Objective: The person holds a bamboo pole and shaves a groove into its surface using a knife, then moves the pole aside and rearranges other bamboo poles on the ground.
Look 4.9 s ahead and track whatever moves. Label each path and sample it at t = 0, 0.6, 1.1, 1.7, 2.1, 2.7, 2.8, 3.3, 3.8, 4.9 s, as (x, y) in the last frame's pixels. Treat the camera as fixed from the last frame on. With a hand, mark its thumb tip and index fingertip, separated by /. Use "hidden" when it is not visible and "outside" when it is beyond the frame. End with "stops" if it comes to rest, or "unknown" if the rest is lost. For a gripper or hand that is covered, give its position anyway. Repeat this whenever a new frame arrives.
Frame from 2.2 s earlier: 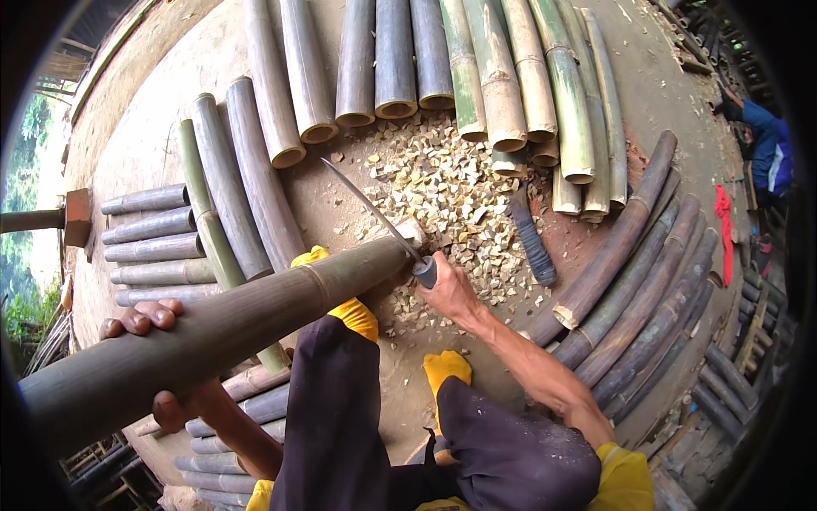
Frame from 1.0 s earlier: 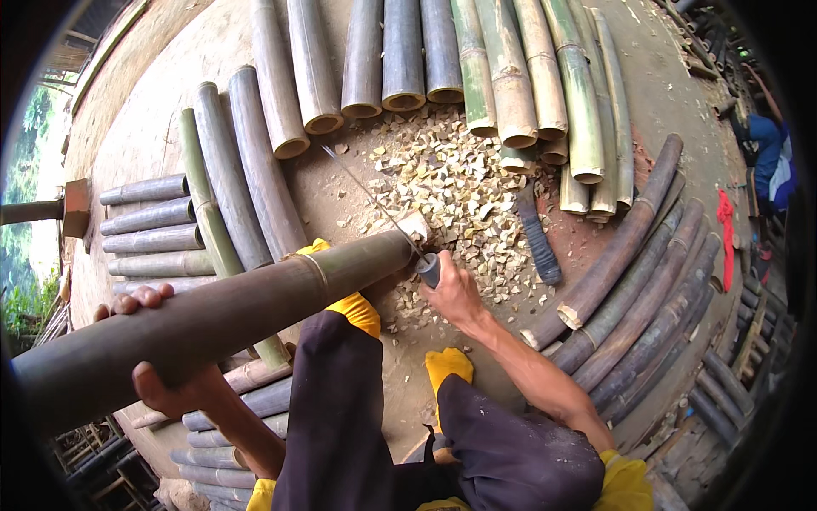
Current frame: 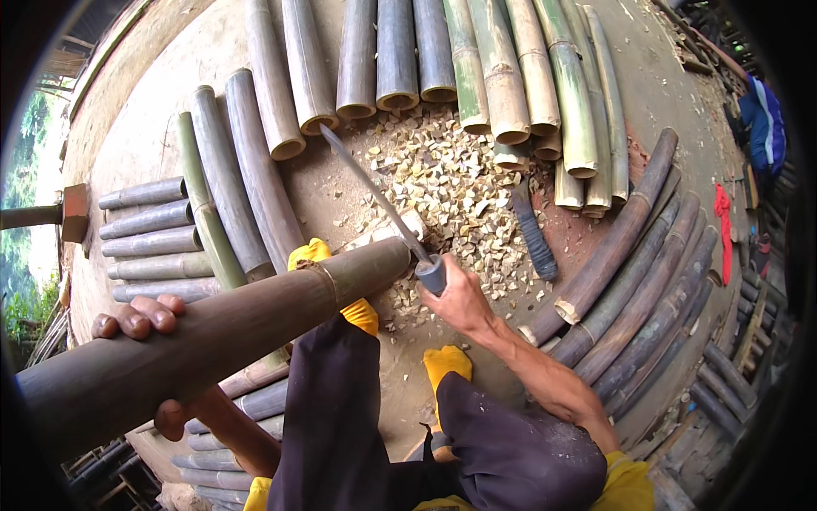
dark brown bamboo pole: (223, 335) (216, 346) (227, 327) (232, 342) (231, 358) (236, 342) (228, 352) (289, 307) (101, 321) (208, 305)
long knife with gray handle: (389, 210) (381, 219) (398, 211) (395, 188) (400, 182) (386, 212) (393, 224) (395, 217) (403, 219) (388, 219)
left hand: (175, 419)/(109, 321) (169, 431)/(104, 318) (151, 400)/(112, 323) (182, 439)/(121, 351) (222, 466)/(132, 381) (157, 433)/(110, 343) (157, 440)/(113, 355) (255, 370)/(245, 373) (110, 311)/(93, 290) (126, 342)/(111, 270)

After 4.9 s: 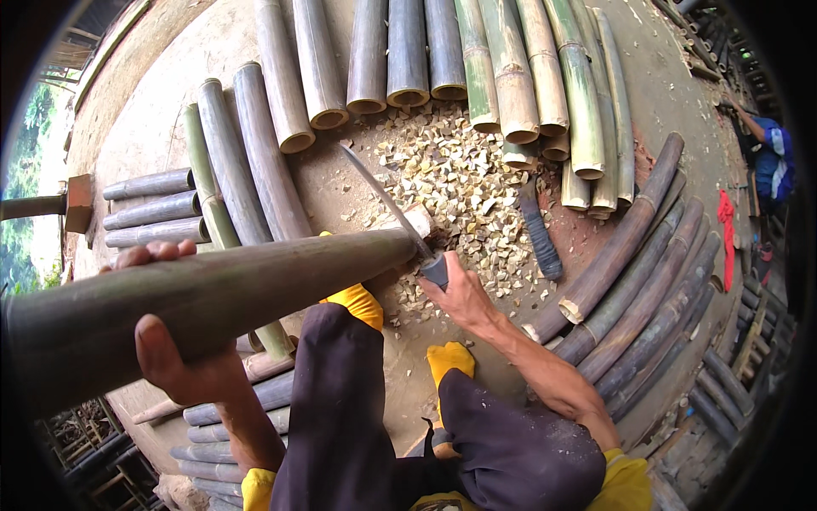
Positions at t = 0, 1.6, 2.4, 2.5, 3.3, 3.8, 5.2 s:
dark brown bamboo pole: (217, 295) (220, 291) (217, 276) (217, 275) (220, 285) (218, 290) (217, 294)
long knife with gray handle: (397, 213) (389, 210) (394, 180) (409, 150) (409, 157) (415, 155) (394, 165)
left hand: (133, 332)/(117, 258) (159, 373)/(100, 247) (103, 317)/(95, 238) (104, 318)/(95, 236) (139, 364)/(87, 224) (140, 386)/(88, 239) (133, 385)/(92, 256)

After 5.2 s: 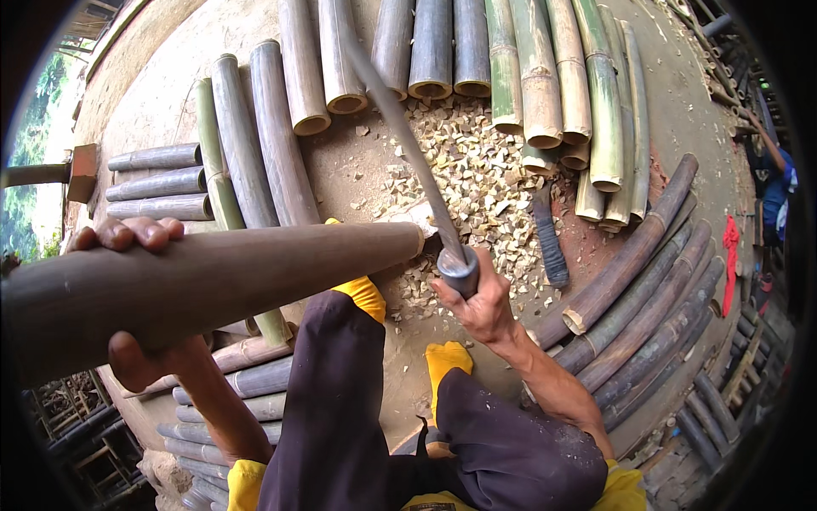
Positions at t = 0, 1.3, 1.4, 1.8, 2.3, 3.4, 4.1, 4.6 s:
long knife with gray handle: (415, 156) (421, 202) (415, 178) (407, 184) (400, 170) (409, 200) (412, 198) (417, 200)
left hand: (124, 370)/(88, 228) (97, 312)/(89, 239) (106, 327)/(90, 245) (132, 367)/(88, 249) (139, 382)/(86, 246) (116, 345)/(99, 199) (121, 343)/(93, 229) (144, 372)/(95, 231)

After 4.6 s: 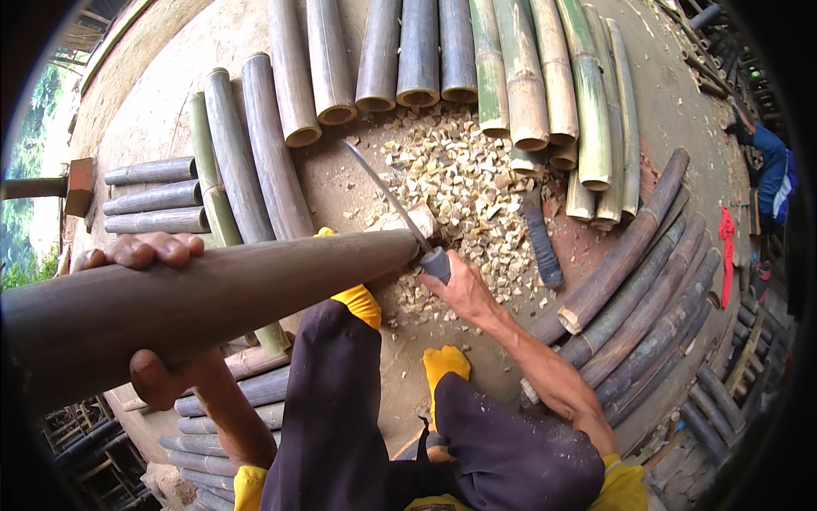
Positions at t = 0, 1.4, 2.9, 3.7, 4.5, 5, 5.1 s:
dark brown bamboo pole: (217, 296) (213, 258) (213, 283) (217, 279) (218, 299) (216, 289) (216, 282)
long knife with gray handle: (401, 211) (411, 210) (388, 184) (401, 210) (391, 160) (421, 162) (420, 201)
left hand: (147, 382)/(95, 251) (95, 290)/(97, 215) (116, 352)/(89, 230) (135, 374)/(92, 225) (114, 358)/(85, 263) (118, 351)/(89, 245) (120, 346)/(91, 244)
right hand: (423, 278)/(440, 268) (427, 275)/(438, 262) (421, 292)/(440, 269) (422, 283)/(435, 271) (415, 297)/(435, 266) (422, 283)/(437, 264) (424, 271)/(438, 262)

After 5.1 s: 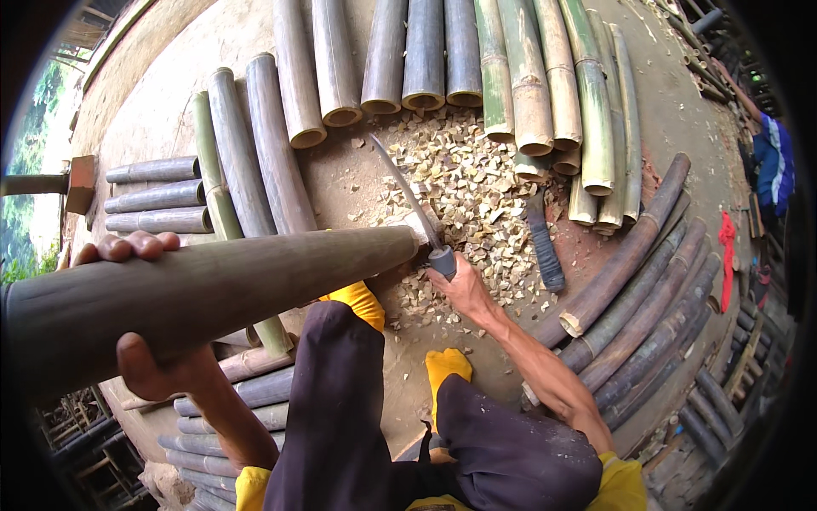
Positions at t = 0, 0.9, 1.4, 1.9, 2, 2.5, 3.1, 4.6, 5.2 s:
dark brown bamboo pole: (220, 289) (218, 313) (218, 301) (227, 333) (228, 327) (224, 337) (226, 312) (218, 303) (223, 324)
long knife with gray handle: (416, 207) (404, 216) (397, 217) (403, 213) (406, 200) (388, 192) (414, 176) (398, 212) (380, 187)
left hand: (127, 351)/(96, 251) (176, 419)/(88, 271) (134, 394)/(85, 258) (150, 442)/(84, 311) (150, 436)/(88, 312) (162, 442)/(86, 321) (105, 371)/(81, 286) (110, 364)/(85, 284) (137, 422)/(77, 313)
right hand: (422, 276)/(435, 267) (424, 282)/(435, 277) (422, 285)/(436, 269) (424, 280)/(438, 271) (424, 283)/(438, 271) (423, 291)/(440, 270) (420, 289)/(439, 267) (420, 275)/(438, 267) (412, 293)/(428, 272)

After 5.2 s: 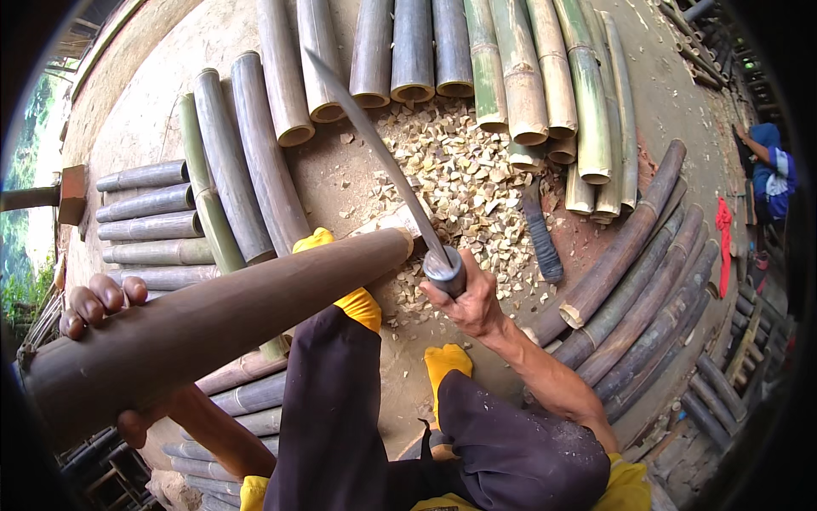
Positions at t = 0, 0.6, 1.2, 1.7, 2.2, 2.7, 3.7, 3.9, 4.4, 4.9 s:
dark brown bamboo pole: (223, 319) (231, 306) (235, 313) (225, 309) (232, 303) (232, 313) (235, 313) (231, 302) (232, 324) (239, 321)
long knife with gray handle: (393, 171) (410, 190) (419, 198) (397, 196) (414, 166) (392, 167) (393, 210) (406, 188) (403, 173) (402, 207)
left hand: (133, 427)/(68, 310) (100, 374)/(76, 293) (124, 416)/(76, 306) (93, 372)/(75, 297) (112, 406)/(79, 310) (121, 425)/(72, 310) (102, 396)/(75, 291) (91, 376)/(76, 290) (129, 433)/(81, 326) (126, 422)/(84, 307)
right hand: (425, 284)/(442, 262) (430, 277)/(449, 257) (439, 271)/(453, 262) (427, 282)/(438, 262) (437, 278)/(455, 256) (427, 282)/(443, 261) (433, 280)/(449, 261) (430, 278)/(445, 256) (429, 283)/(445, 263) (435, 277)/(449, 265)

